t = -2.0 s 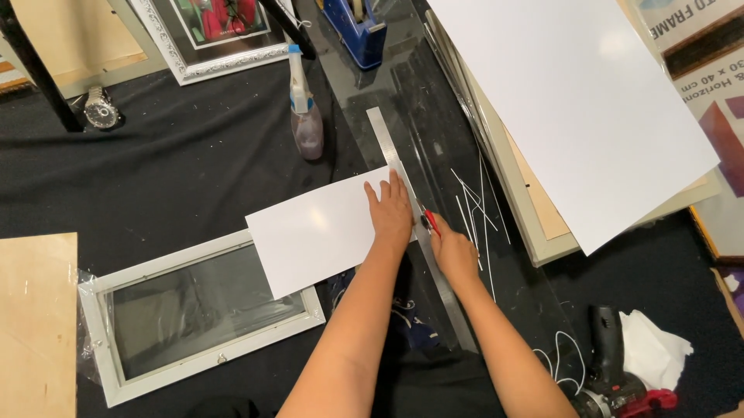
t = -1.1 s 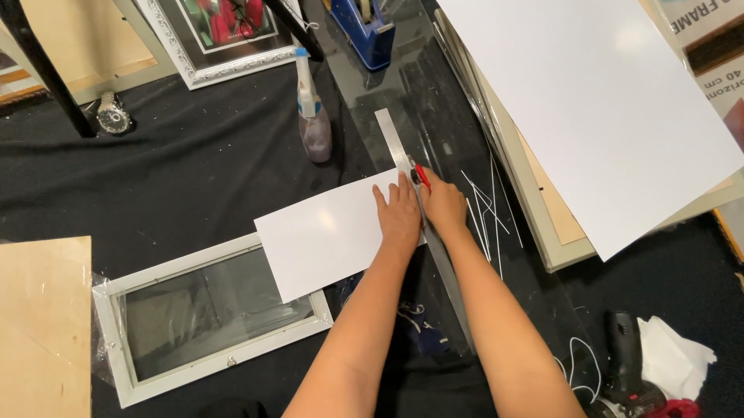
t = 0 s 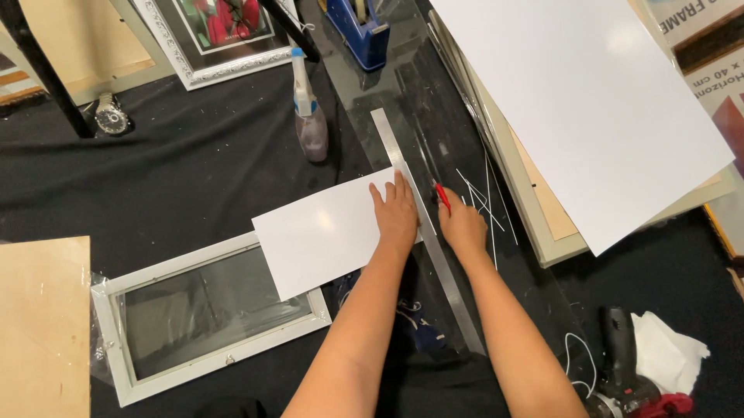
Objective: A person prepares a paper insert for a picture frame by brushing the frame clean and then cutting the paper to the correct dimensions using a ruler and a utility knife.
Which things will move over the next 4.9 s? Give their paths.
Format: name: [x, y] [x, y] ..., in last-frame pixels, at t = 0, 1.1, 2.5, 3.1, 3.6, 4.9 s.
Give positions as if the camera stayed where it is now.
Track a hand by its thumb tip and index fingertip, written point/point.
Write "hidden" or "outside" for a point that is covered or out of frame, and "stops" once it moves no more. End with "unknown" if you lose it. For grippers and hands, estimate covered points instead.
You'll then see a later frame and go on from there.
small white paper sheet: [335, 235] [333, 234] [336, 235] [342, 230] [343, 230] [377, 296]
metal ruler: [427, 232] [426, 231] [426, 231] [427, 235] [450, 233] [447, 234]
red utility knife: [444, 199] [437, 223] [479, 242] stops
left hand: [412, 215]/[405, 181] [406, 206]/[405, 182] [415, 222]/[405, 182] [351, 202]/[338, 184] [355, 185]/[350, 188] [247, 297]/[226, 282]
right hand: [441, 206]/[441, 193] [439, 236]/[437, 220] [431, 262]/[440, 253] [437, 265]/[446, 262] [456, 263]/[465, 256] [441, 302]/[444, 282]

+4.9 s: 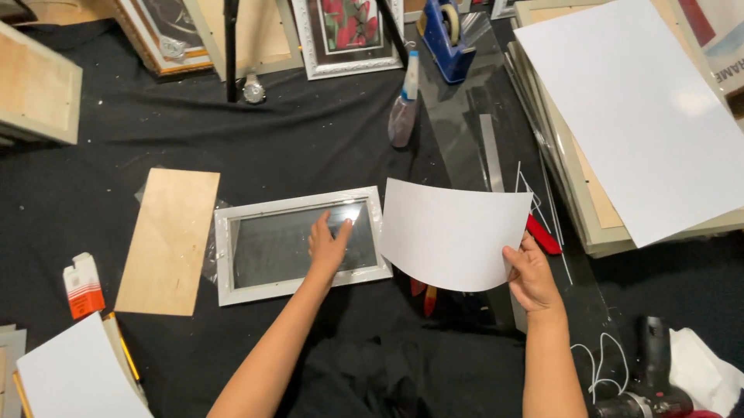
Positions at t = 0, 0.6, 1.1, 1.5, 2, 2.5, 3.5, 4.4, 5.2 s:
small white paper sheet: [451, 236] [321, 260] [306, 259] [299, 260] [327, 253] [300, 254] [298, 254] [299, 243] [300, 244]
left hand: [351, 220]/[329, 214] [229, 284]/[235, 274] [234, 292]/[229, 275] [228, 292]/[218, 277] [207, 260]/[204, 262] [244, 272]/[238, 258] [262, 272]/[245, 254] [211, 278]/[208, 273] [244, 294]/[223, 274]
right hand: [505, 244]/[509, 230] [390, 256]/[397, 245] [376, 252]/[387, 238] [374, 250]/[383, 235] [391, 248]/[399, 236] [372, 248]/[379, 235] [364, 247]/[368, 229] [367, 237]/[372, 218] [380, 263]/[382, 243]

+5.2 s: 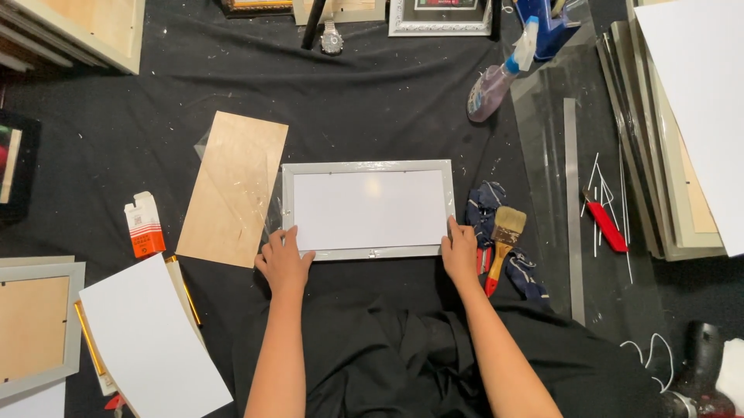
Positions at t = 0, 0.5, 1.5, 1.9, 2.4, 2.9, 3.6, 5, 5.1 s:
small white paper sheet: [370, 210] [370, 210] [373, 209] [428, 206] [423, 214] [465, 223] [501, 178] [490, 179] [488, 180]
metal ruler: [573, 210] [573, 210] [573, 210] [573, 210] [573, 210] [573, 210] [570, 215] [557, 203] [555, 203]
left hand: [311, 254]/[292, 231] [311, 254]/[292, 231] [306, 247]/[290, 236] [324, 242]/[308, 243] [403, 229]/[383, 222] [478, 180]/[480, 170] [525, 149]/[534, 126] [554, 191]/[552, 152] [552, 190]/[554, 150]
right hand: [446, 240]/[450, 219] [447, 233]/[448, 217] [445, 220]/[453, 212] [499, 226]/[499, 215] [484, 273]/[481, 267] [526, 240]/[520, 237] [578, 240]/[590, 240] [561, 227]/[572, 217] [563, 225]/[570, 214]

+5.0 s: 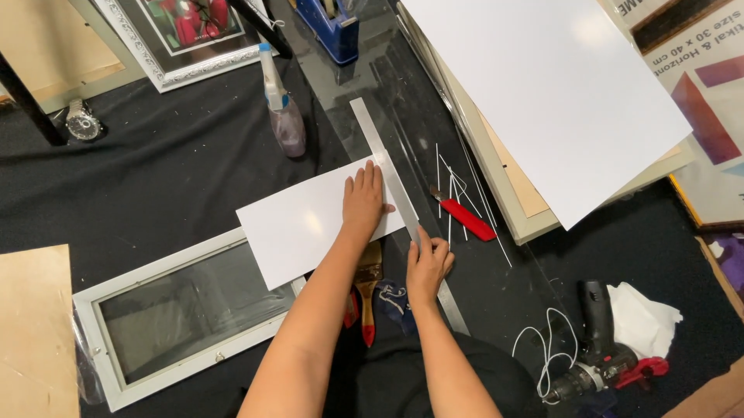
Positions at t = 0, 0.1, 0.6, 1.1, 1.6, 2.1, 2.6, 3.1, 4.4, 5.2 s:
red utility knife: [465, 217] [465, 217] [465, 217] [465, 217] [465, 217] [465, 217] [465, 217] [465, 217] [436, 180] [394, 172]
left hand: [393, 209]/[376, 169] [391, 209]/[377, 166] [391, 210]/[380, 167] [391, 211]/[381, 167] [391, 212]/[380, 167] [391, 212]/[379, 167] [390, 212]/[379, 168] [391, 213]/[379, 168] [401, 209]/[382, 167] [387, 186]/[383, 166]
right hand: [413, 246]/[419, 232] [413, 244]/[415, 230] [413, 243]/[415, 230] [413, 243]/[415, 230] [413, 244]/[417, 231] [412, 244]/[416, 230] [412, 244]/[416, 230] [413, 244]/[416, 230] [433, 189]/[436, 180] [401, 184]/[390, 158]

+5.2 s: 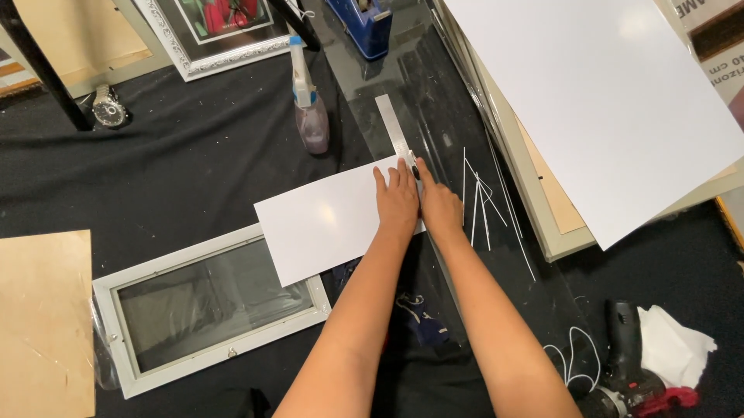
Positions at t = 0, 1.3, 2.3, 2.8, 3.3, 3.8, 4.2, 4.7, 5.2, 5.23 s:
red utility knife: [420, 175] [449, 244] [422, 173] [419, 182] [431, 208] [446, 238] [463, 253] [418, 166] [424, 191] [425, 194]
left hand: [412, 190]/[409, 168] [421, 210]/[408, 170] [414, 197]/[407, 171] [410, 191]/[408, 169] [411, 194]/[407, 170] [422, 214]/[407, 171] [421, 214]/[408, 171] [412, 192]/[408, 170] stops
right hand: [428, 189]/[418, 161] [457, 265]/[448, 237] [428, 185]/[421, 158] [429, 198]/[420, 169] [441, 227]/[431, 195] [455, 257]/[443, 225] [469, 270]/[460, 242] [426, 179]/[418, 153] [434, 208]/[424, 179] [435, 212]/[425, 182]

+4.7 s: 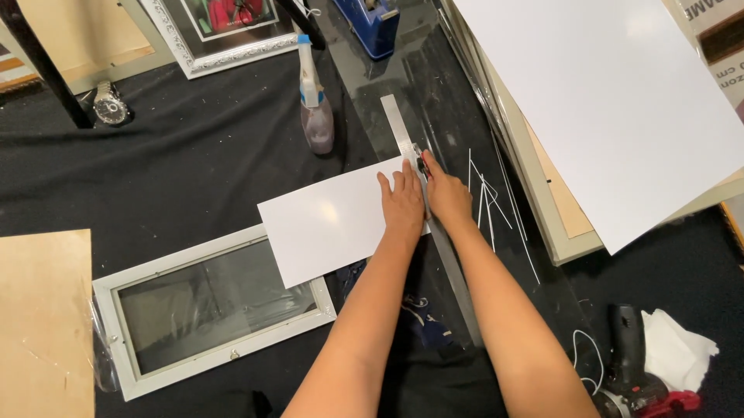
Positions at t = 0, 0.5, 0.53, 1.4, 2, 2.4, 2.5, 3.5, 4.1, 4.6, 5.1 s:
red utility knife: [424, 167] [430, 192] [431, 195] [468, 250] [424, 173] [431, 194] [434, 201] [455, 226] [480, 227] [485, 246] [485, 246]
left hand: [417, 193]/[413, 171] [415, 192]/[412, 171] [415, 193]/[412, 171] [419, 203]/[412, 173] [419, 192]/[413, 171] [415, 193]/[413, 171] [415, 193]/[412, 171] [425, 215]/[412, 172] [421, 209]/[413, 174] [354, 268]/[355, 258] [348, 259]/[349, 267]
right hand: [432, 180]/[424, 153] [439, 210]/[430, 180] [441, 213]/[431, 183] [475, 267]/[466, 238] [432, 186]/[423, 159] [441, 212]/[431, 182] [444, 219]/[433, 188] [462, 243]/[454, 213] [463, 254]/[473, 229] [433, 253]/[441, 248] [428, 258]/[437, 241]

